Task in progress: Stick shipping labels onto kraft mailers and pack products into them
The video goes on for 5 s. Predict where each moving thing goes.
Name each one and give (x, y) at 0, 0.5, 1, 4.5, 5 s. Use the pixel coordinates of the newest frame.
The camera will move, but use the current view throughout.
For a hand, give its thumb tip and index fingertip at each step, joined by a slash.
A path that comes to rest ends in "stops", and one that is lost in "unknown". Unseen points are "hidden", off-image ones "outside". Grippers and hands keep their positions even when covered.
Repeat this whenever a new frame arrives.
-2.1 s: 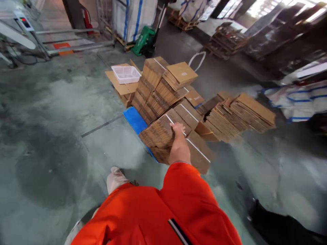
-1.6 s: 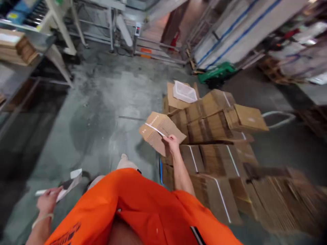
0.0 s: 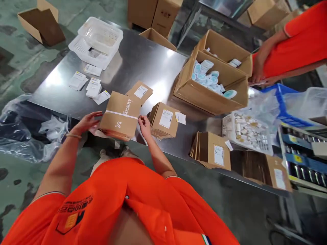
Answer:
strip of shipping labels: (101, 134) (103, 130) (97, 140) (93, 151) (117, 143)
left hand: (103, 120)/(103, 115) (111, 120)/(108, 120) (112, 122)/(111, 120) (94, 154)/(95, 144) (118, 158)/(117, 150)
right hand: (137, 117)/(139, 120) (134, 122)/(135, 123) (139, 109)/(140, 107) (92, 149)/(94, 149) (128, 106)/(130, 108)

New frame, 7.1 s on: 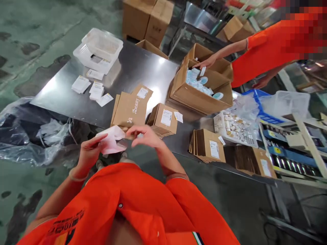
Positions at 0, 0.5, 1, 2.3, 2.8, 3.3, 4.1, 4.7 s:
strip of shipping labels: (111, 140) (106, 153) (123, 139) (114, 138) (99, 140) (107, 151) hidden hidden
flat kraft mailer: (131, 110) (131, 110) (131, 110) (150, 94) (141, 93) stops
flat kraft mailer: hidden hidden hidden (127, 114) (127, 114) (127, 114) (127, 114) (137, 114)
right hand: (127, 132)/(129, 130) (104, 147)/(108, 145) (131, 126)/(130, 129) (157, 104)/(157, 104) (107, 154)/(111, 150) (107, 146)/(107, 145) (128, 104)/(132, 91) (149, 117)/(149, 117)

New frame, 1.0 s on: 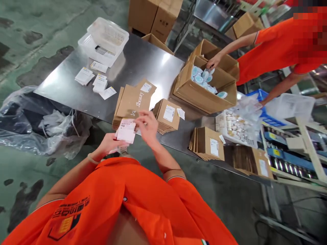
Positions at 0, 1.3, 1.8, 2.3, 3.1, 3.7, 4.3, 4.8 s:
strip of shipping labels: (126, 131) (117, 129) (102, 131) (110, 143) hidden hidden (107, 133) (111, 140)
flat kraft mailer: (133, 103) (154, 88) (145, 87) (145, 87) (145, 87) (145, 87) hidden hidden
flat kraft mailer: hidden (130, 106) (130, 106) (130, 106) (130, 106) (140, 108) (144, 86) (144, 86)
right hand: (135, 119)/(133, 121) (160, 98)/(160, 98) (110, 145)/(113, 142) (109, 137)/(110, 137) (131, 98)/(136, 84) (152, 111)/(152, 111) (113, 143)/(117, 139) (111, 136)/(114, 130)

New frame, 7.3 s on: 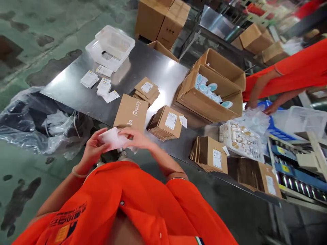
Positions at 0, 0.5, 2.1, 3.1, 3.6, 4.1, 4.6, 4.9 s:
strip of shipping labels: (113, 139) (109, 145) (120, 139) (108, 144) (117, 141) (126, 133) (119, 138) (121, 140)
flat kraft mailer: (131, 112) (131, 112) (132, 113) (147, 88) stops
flat kraft mailer: hidden hidden hidden (131, 114) (131, 114) (131, 114) (131, 114) (150, 103)
white shipping label: hidden hidden hidden hidden hidden (132, 111) (132, 111) (151, 101)
left hand: (111, 142)/(107, 130) (108, 137)/(103, 128) (121, 131)/(120, 123) (92, 129)/(97, 130) (122, 143)/(118, 137) (129, 144)/(127, 141) (118, 131)/(118, 124) (124, 135)/(125, 132)
right hand: (121, 142)/(124, 137) (113, 139)/(114, 135) (143, 113)/(147, 110) (109, 144)/(111, 139) (120, 141)/(118, 143) (137, 102)/(137, 102) (133, 109)/(139, 104) (157, 111)/(156, 113)

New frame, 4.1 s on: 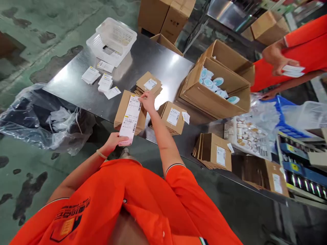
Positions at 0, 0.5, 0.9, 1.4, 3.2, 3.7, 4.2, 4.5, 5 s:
strip of shipping labels: (127, 129) (120, 134) (122, 136) (106, 133) (120, 134) (119, 134) (109, 139) (114, 139) (126, 136)
flat kraft mailer: (131, 110) (131, 110) (151, 98) (148, 76) (148, 76) hidden hidden hidden hidden
flat kraft mailer: hidden hidden (131, 110) (131, 110) (133, 110) (141, 98) (149, 85) stops
white shipping label: (133, 107) (133, 107) (152, 96) (149, 75) (149, 75) hidden hidden hidden hidden
left hand: (130, 140)/(128, 137) (119, 127)/(119, 120) (125, 131)/(126, 128) (103, 127)/(100, 122) (123, 128)/(121, 120) (121, 138)/(120, 129) unknown
right hand: (139, 98)/(139, 97) (135, 105)/(141, 99) (158, 107)/(158, 108) unknown

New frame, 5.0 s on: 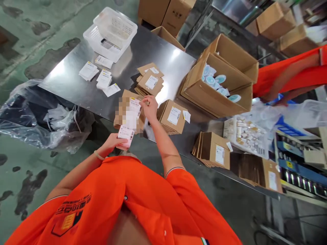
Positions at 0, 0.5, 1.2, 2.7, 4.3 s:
strip of shipping labels: (126, 135) (123, 135) (119, 134) (120, 142) (110, 138)
flat kraft mailer: (131, 109) (131, 109) hidden (150, 74) hidden
white shipping label: (134, 108) (135, 105) hidden (150, 74) hidden
right hand: (139, 103)/(138, 104) (124, 107)/(130, 98) unknown

